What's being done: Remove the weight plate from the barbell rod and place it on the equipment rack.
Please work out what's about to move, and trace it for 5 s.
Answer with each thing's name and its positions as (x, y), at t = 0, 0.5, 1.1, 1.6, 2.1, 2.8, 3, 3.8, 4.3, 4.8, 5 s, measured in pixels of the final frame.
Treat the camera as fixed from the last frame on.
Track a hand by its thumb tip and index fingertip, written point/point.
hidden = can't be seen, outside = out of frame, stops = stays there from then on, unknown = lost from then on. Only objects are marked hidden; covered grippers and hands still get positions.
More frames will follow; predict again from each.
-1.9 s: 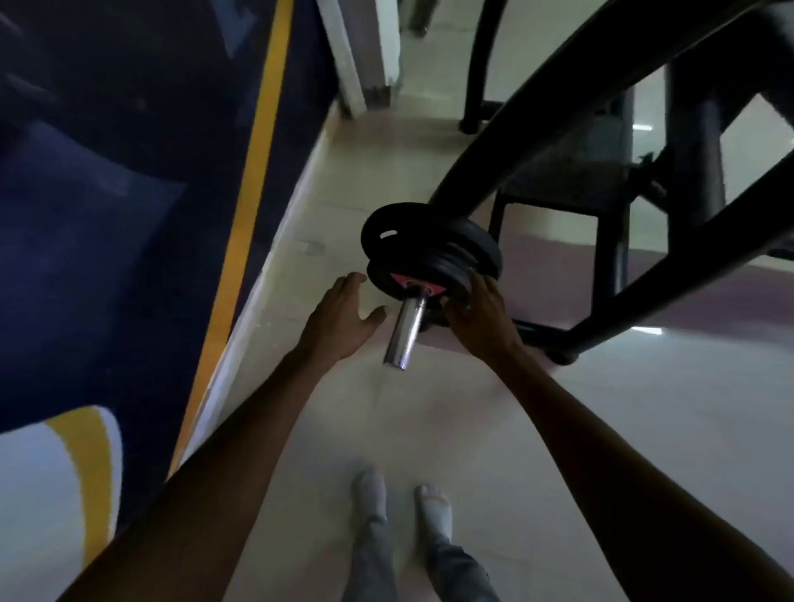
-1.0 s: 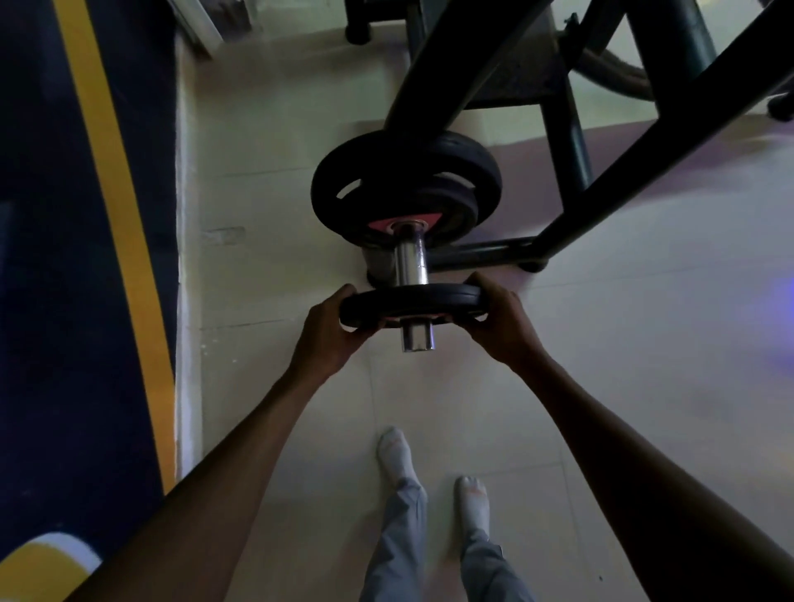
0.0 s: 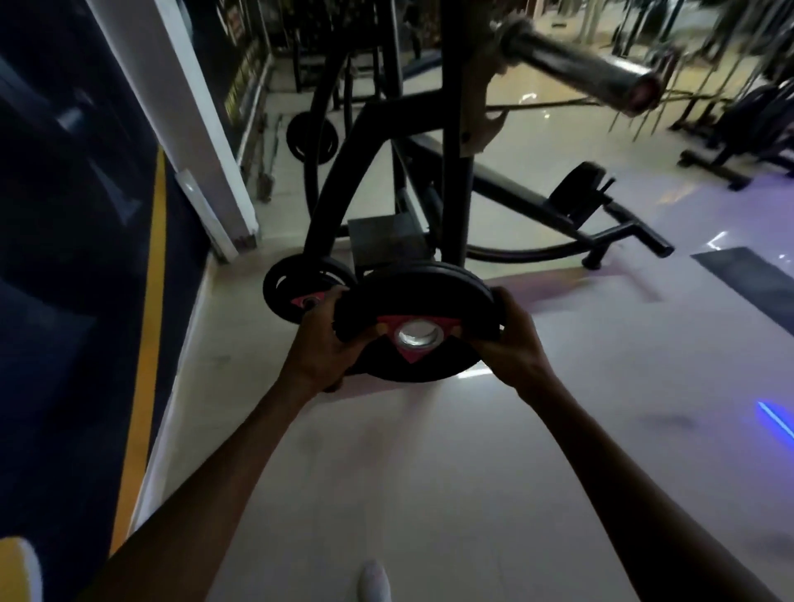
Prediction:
small black weight plate with pink triangle: (418, 325) (552, 204) (653, 109) (652, 97) (613, 81) (517, 44) stops
left hand: (389, 324)/(363, 296) (517, 192)/(482, 167) (625, 96)/(596, 71) (636, 91)/(610, 68) (598, 69)/(570, 52) (499, 44)/(475, 19) (499, 45)/(474, 18) (395, 228)/(383, 222) (298, 292)/(289, 286) (287, 306)/(273, 294) (292, 304)/(272, 293)
right hand: (454, 334)/(472, 303) (600, 208)/(635, 160) (700, 101)/(737, 53) (681, 98)/(707, 47) (643, 78)/(667, 29) (546, 41)/(556, 9) (547, 47)/(558, 11) (453, 225)/(453, 216) (350, 279)/(353, 270) (328, 300)/(337, 283) (328, 306)/(342, 285)

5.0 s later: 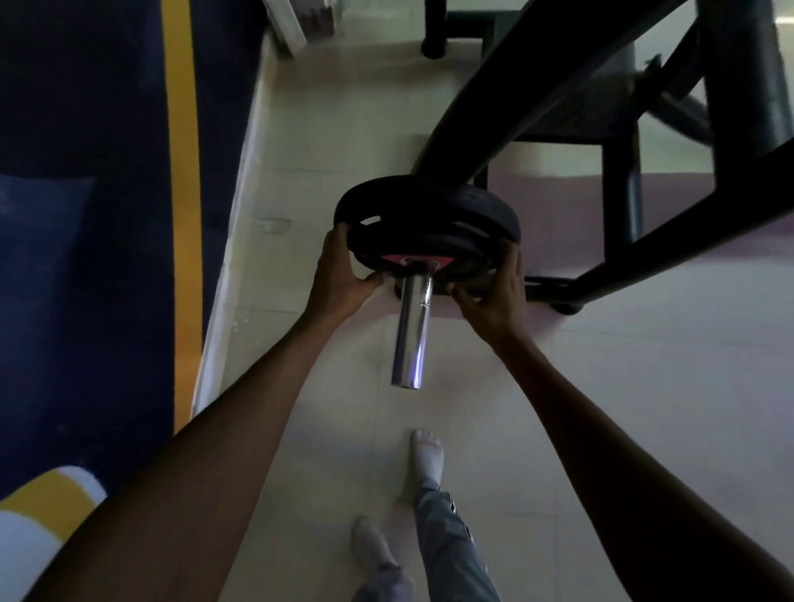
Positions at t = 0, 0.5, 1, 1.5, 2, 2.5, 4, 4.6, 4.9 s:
small black weight plate with pink triangle: (418, 254) (414, 323) (403, 487) hidden hidden hidden hidden hidden hidden
left hand: (389, 276)/(353, 232) (385, 341)/(365, 323) (370, 523)/(346, 472) unknown
right hand: (456, 289)/(493, 246) (449, 343)/(463, 319) (458, 498)/(466, 476) unknown

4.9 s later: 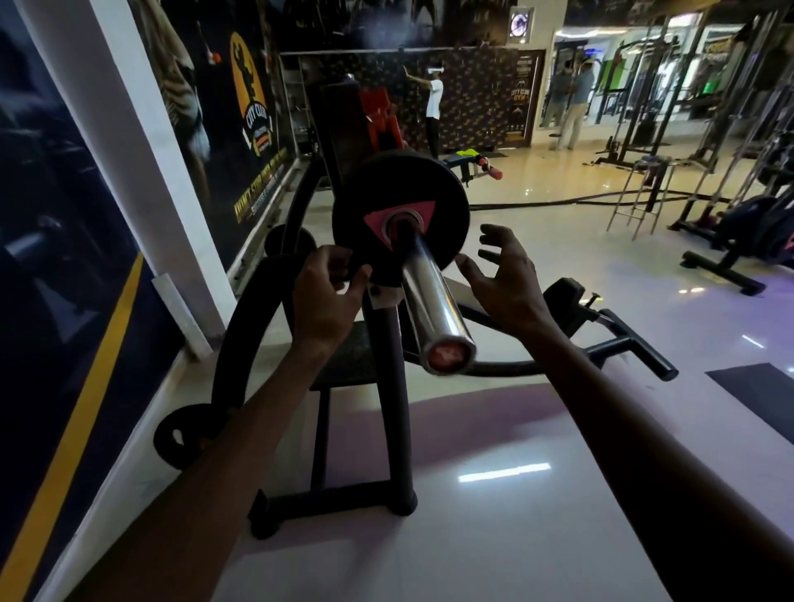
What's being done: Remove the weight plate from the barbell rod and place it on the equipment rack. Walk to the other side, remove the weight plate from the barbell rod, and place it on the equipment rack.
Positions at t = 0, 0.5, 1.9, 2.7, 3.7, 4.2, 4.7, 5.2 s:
left hand: (371, 268)/(354, 259) (572, 450)/(551, 422) outside outside (641, 158)/(627, 157) (570, 146)/(559, 146) (504, 142)/(494, 142) (451, 138)/(442, 138)
right hand: (458, 259)/(481, 228) (642, 469)/(660, 438) outside outside (656, 159)/(654, 156) (579, 146)/(575, 144) (511, 142)/(507, 140) (453, 136)/(448, 135)

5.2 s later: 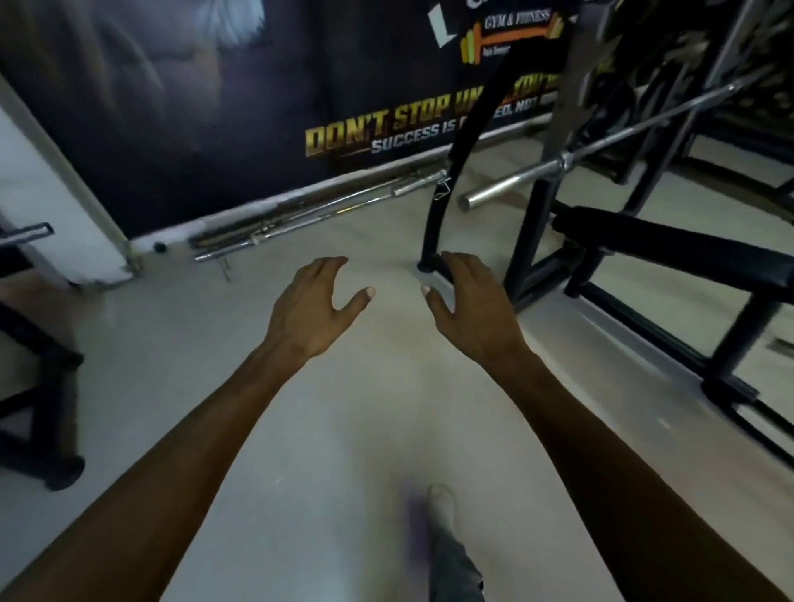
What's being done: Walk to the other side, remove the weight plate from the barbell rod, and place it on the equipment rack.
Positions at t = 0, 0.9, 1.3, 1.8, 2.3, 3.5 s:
small black weight plate with pink triangle: hidden outside outside outside outside (25, 237)
left hand: (369, 289)/(344, 257) (184, 119)/(153, 118) (107, 112)/(74, 117) (22, 125)/outside outside (22, 233)/(12, 240)
right hand: (427, 287)/(443, 261) (221, 114)/(218, 95) (135, 102)/(127, 90) (29, 105)/(19, 99) outside (32, 224)/(25, 220)

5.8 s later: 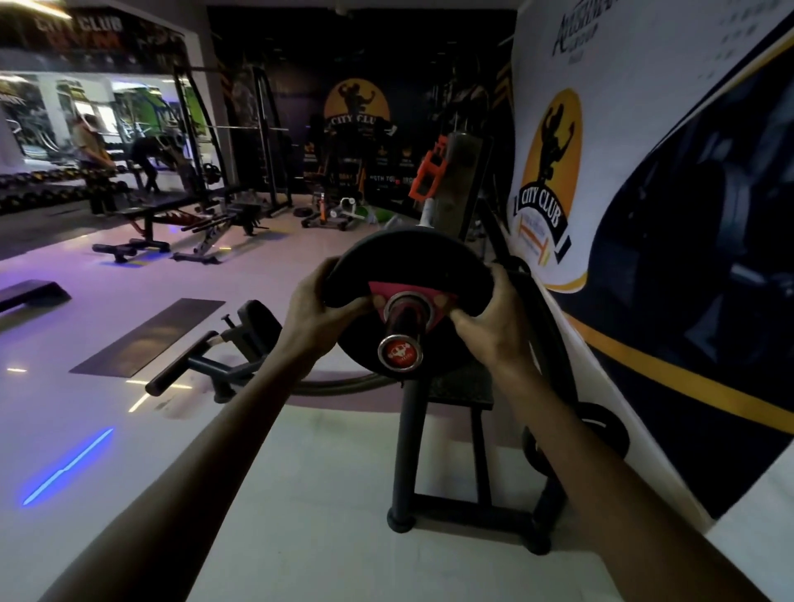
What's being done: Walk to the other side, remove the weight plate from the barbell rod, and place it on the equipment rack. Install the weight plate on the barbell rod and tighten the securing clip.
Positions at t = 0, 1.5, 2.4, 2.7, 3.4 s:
small black weight plate with pink triangle: (408, 303) (428, 242) stops
small black weight plate with pink triangle: (581, 449) (581, 449) (581, 449) (581, 446) (588, 474)
left hand: (379, 298)/(358, 260) (431, 351)/(427, 346) (576, 440)/(565, 429) (560, 456)/(543, 429) (569, 483)/(557, 466)
right hand: (445, 303)/(472, 261) (489, 358)/(508, 340) (620, 441)/(623, 433) (603, 457)/(611, 435) (609, 481)/(614, 468)

